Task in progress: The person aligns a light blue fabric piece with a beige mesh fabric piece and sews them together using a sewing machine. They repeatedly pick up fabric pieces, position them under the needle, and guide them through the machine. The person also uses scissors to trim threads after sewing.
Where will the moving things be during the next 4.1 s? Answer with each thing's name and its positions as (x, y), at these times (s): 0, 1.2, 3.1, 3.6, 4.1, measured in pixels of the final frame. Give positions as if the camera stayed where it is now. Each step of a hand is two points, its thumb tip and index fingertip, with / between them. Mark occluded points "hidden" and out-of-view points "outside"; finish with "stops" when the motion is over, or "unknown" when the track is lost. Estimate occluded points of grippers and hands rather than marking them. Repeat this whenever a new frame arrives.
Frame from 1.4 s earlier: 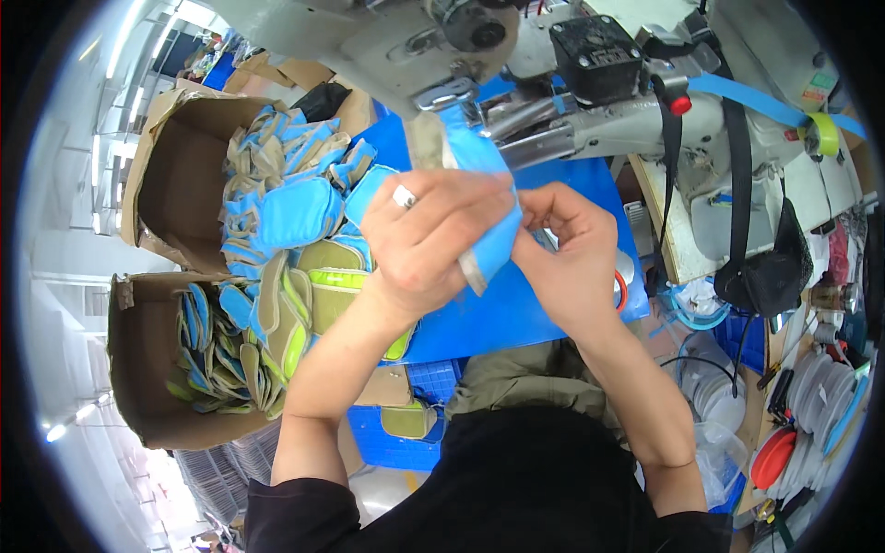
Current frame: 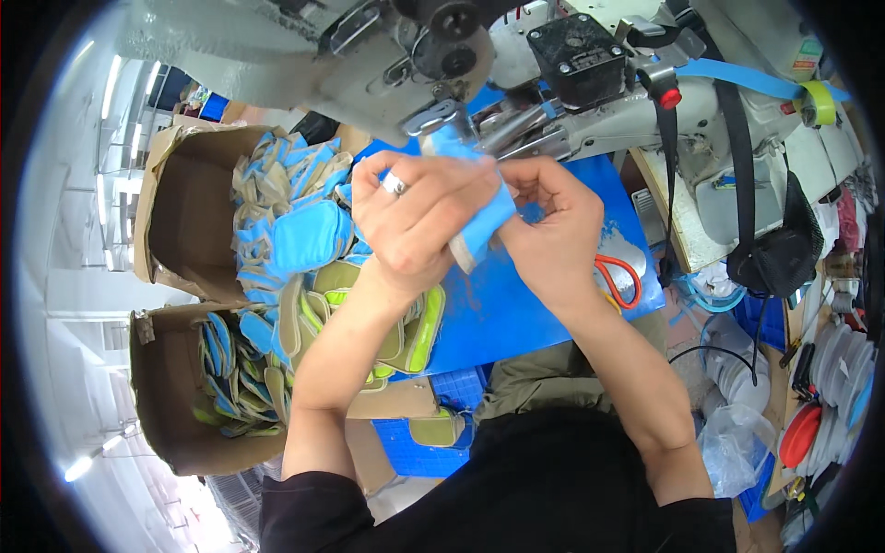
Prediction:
light blue and beige fabric pouch: (467, 194) (479, 213) (452, 214) (458, 225) (473, 225)
left hand: (490, 202)/(486, 187) (482, 198)/(482, 186) (477, 230)/(465, 182) (477, 224)/(475, 182) (471, 221)/(483, 179)
right hand: (492, 194)/(498, 179) (505, 200)/(498, 177) (490, 228)/(491, 195) (499, 219)/(493, 193) (509, 227)/(499, 197)

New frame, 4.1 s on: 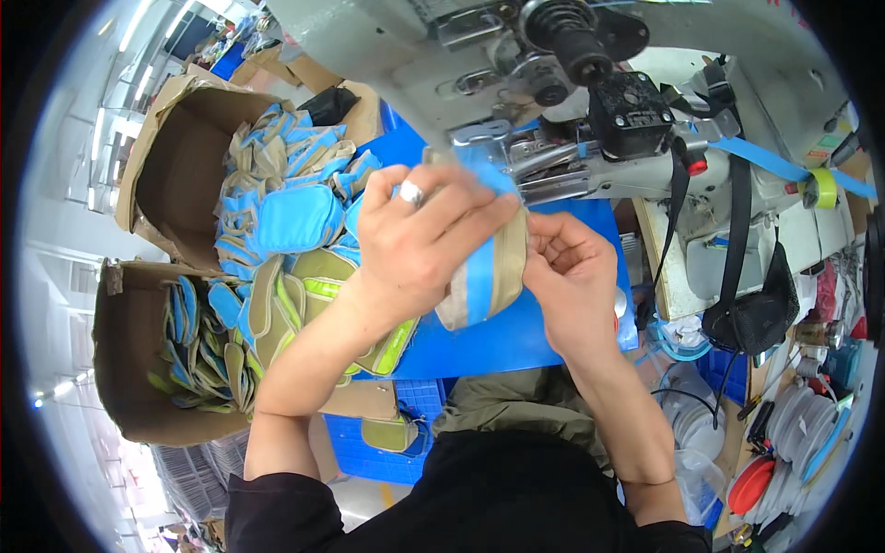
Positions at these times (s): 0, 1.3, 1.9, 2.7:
light blue and beige fabric pouch: (481, 242) (477, 223) (477, 211) (474, 216)
left hand: (480, 238)/(502, 200) (486, 229)/(494, 203) (436, 201)/(443, 180) (489, 201)/(486, 179)
right hand: (515, 251)/(511, 220) (501, 222)/(501, 211) (504, 204)/(515, 186) (489, 225)/(508, 207)

